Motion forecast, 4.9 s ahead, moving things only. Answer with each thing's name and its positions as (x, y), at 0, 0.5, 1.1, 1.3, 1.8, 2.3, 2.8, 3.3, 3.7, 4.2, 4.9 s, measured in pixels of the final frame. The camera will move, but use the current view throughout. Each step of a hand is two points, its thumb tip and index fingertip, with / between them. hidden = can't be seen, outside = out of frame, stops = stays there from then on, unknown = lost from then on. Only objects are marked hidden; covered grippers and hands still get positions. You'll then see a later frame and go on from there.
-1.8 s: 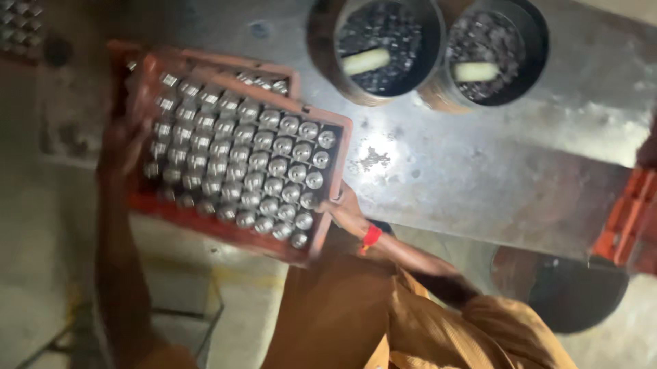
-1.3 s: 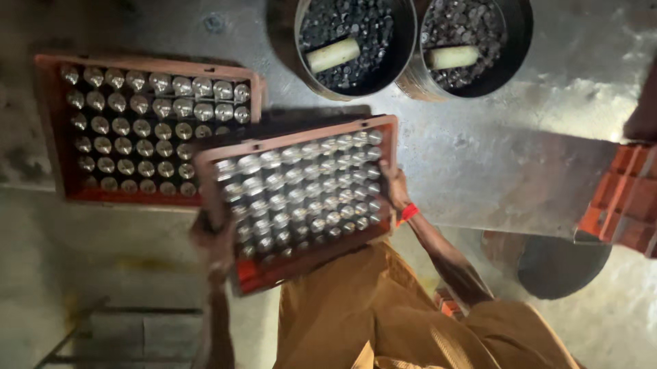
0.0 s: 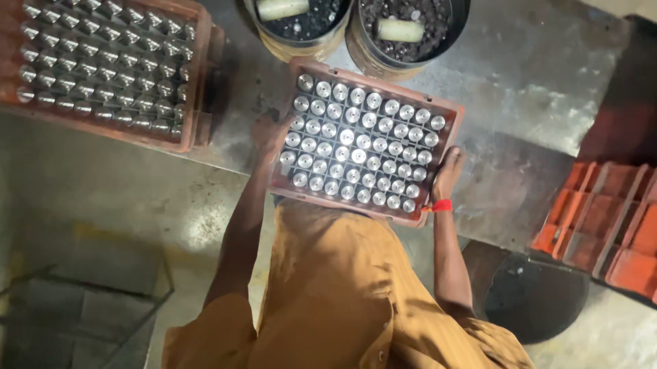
round tin of black caps: (300, 15) (300, 15) outside outside (377, 5) stops
round tin of brownish-grey caps: (408, 25) (408, 25) (457, 23) (480, 18) (490, 17) stops
handful of small black caps: hidden hidden hidden hidden hidden hidden (402, 4) (359, 109) (312, 164) (281, 166) (289, 162)
left hand: (297, 113)/(271, 116) (308, 122)/(285, 111) (332, 20)/outside (353, 18)/outside (299, 68)/(299, 60) (271, 133)/(274, 127) (279, 136)/(281, 131) (313, 138)/(324, 128) (316, 145)/(333, 139) (272, 148)/(285, 148) (278, 144)/(292, 143)
right hand: (458, 145)/(455, 143) (397, 61)/(416, 39) (450, 74)/(460, 66) (467, 69)/(478, 55) (348, 30)/(356, 22) (351, 19)/(350, 6) outside (372, 75)/(361, 87) (302, 167)/(304, 164) (312, 154)/(314, 148) (312, 159)/(310, 155)

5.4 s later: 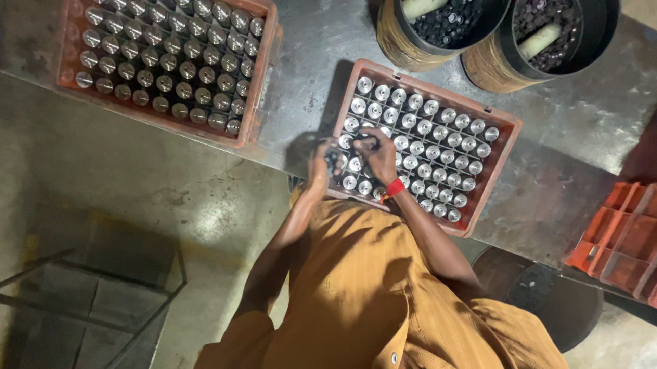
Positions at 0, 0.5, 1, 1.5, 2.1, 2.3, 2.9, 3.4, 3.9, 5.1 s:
handful of small black caps: (333, 161) (336, 160) (331, 152) (341, 153) (333, 150) (342, 154) (339, 148) (339, 160) (331, 169) hidden
left hand: (329, 140)/(338, 141) (333, 137)/(343, 138) (330, 136)/(338, 136) (345, 133)/(348, 135) (333, 130)/(339, 123) (349, 134)/(352, 128) (337, 132)/(345, 128) (339, 145)/(347, 150) (331, 151)/(338, 152) (348, 154)/(348, 153)
right hand: (355, 144)/(359, 135) (358, 138)/(357, 131) (353, 122)/(356, 121) (356, 140)/(356, 132) (361, 119)/(370, 101) (353, 139)/(351, 131) (369, 90)/(361, 77) (361, 167)/(361, 160) (350, 180)/(352, 177) (366, 156)/(367, 151)

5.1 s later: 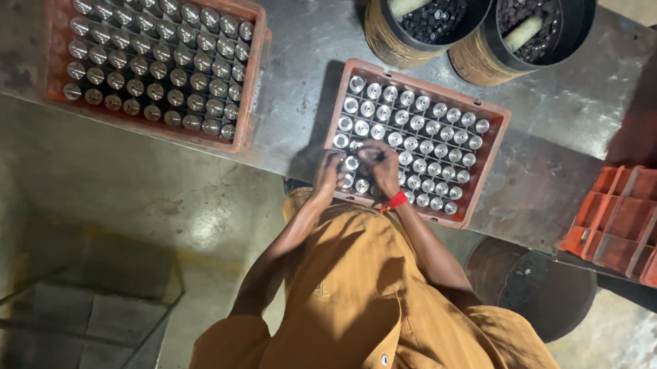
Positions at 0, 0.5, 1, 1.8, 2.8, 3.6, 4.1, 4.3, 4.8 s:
handful of small black caps: hidden hidden hidden hidden (361, 149) (342, 148) (352, 147) (343, 141) (344, 147)
left hand: (342, 153)/(342, 152) (343, 146)/(349, 140) (342, 147)/(343, 145) (331, 139)/(332, 140) (364, 133)/(381, 129) (338, 130)/(345, 132) (356, 126)/(363, 120) (343, 124)/(353, 126) (347, 131)/(351, 132)
right hand: (359, 154)/(361, 149) (360, 143)/(359, 136) (370, 130)/(363, 124) (392, 45)/(390, 30) (349, 144)/(357, 143) (367, 115)/(363, 107) (360, 136)/(360, 125) (378, 107)/(379, 99) (372, 98)/(364, 89)

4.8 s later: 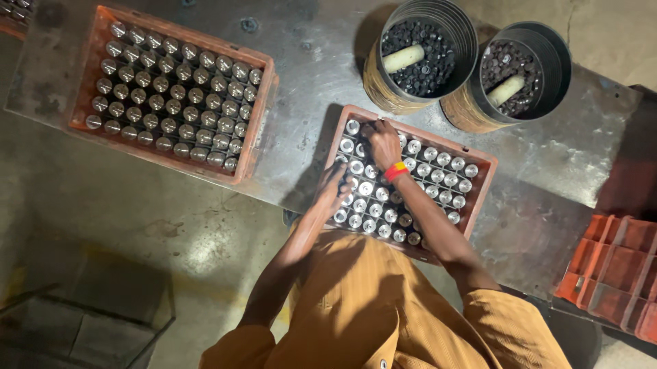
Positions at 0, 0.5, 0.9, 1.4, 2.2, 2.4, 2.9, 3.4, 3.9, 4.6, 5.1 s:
handful of small black caps: (342, 181) (351, 173) (345, 181) (348, 187) (352, 191) (339, 195) (341, 200) (336, 205) hidden hidden hidden
left hand: (345, 167)/(349, 168) (357, 162)/(357, 162) (347, 165)/(354, 167) (348, 170)/(356, 176) (359, 180)/(360, 173) (340, 180)/(345, 184) (344, 183)/(348, 186) (338, 186)/(344, 198) (355, 196)/(355, 192) (343, 191)/(351, 192) (340, 196)/(341, 192)
right hand: (370, 137)/(363, 129) (363, 164)/(362, 157) (382, 138)/(378, 131) (372, 173)/(371, 166) (364, 181)/(361, 179) (373, 179)/(375, 169) (364, 191)/(368, 180) (366, 190)/(368, 188) (357, 203)/(357, 192) (358, 212)/(362, 201) (361, 225)/(361, 220)

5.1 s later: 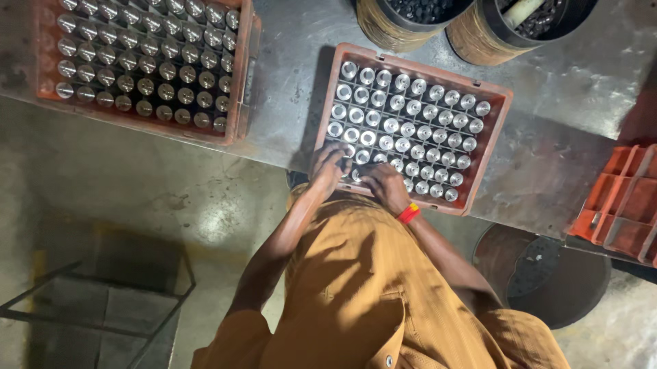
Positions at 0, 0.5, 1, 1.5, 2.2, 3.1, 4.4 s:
left hand: (342, 151)/(342, 147) (345, 148)/(348, 147) (348, 142)/(353, 141) (353, 138)/(362, 133) (355, 140)/(356, 137) (314, 119)/(290, 117) (332, 136)/(322, 126)
right hand: (366, 179)/(366, 174) (360, 175)/(365, 160) (401, 97)/(406, 85) (400, 93)/(402, 79) (413, 93)/(411, 87) (380, 26)/(376, 12) (454, 9)/(437, 24)

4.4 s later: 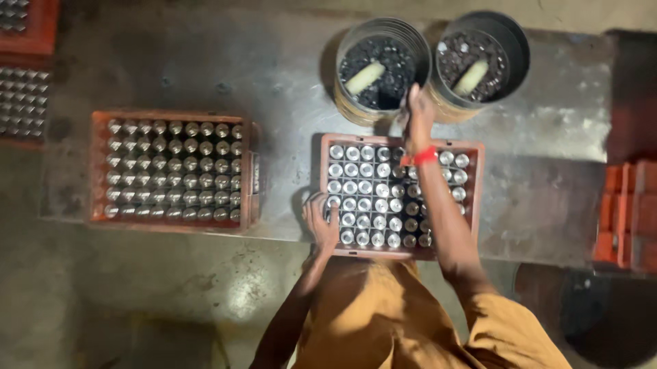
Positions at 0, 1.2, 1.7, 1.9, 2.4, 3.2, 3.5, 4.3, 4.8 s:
handful of small black caps: (403, 111) (365, 216) (385, 209) (377, 209) (389, 209) (385, 212) (392, 208) (381, 212) (365, 213)
left hand: (335, 204)/(325, 196) (360, 199)/(367, 196) (386, 193)/(392, 192) (376, 194)/(383, 195) (388, 193)/(391, 187) (388, 195)/(394, 186) (400, 198)/(399, 191) (374, 192)/(388, 195) (361, 195)/(371, 198)
right hand: (415, 85)/(405, 98) (406, 155)/(403, 149) (405, 190)/(403, 182) (427, 162)/(429, 155) (421, 175)/(425, 165) (433, 161)/(435, 151) (404, 205)/(402, 195) (449, 160)/(455, 154) (391, 196)/(390, 186)

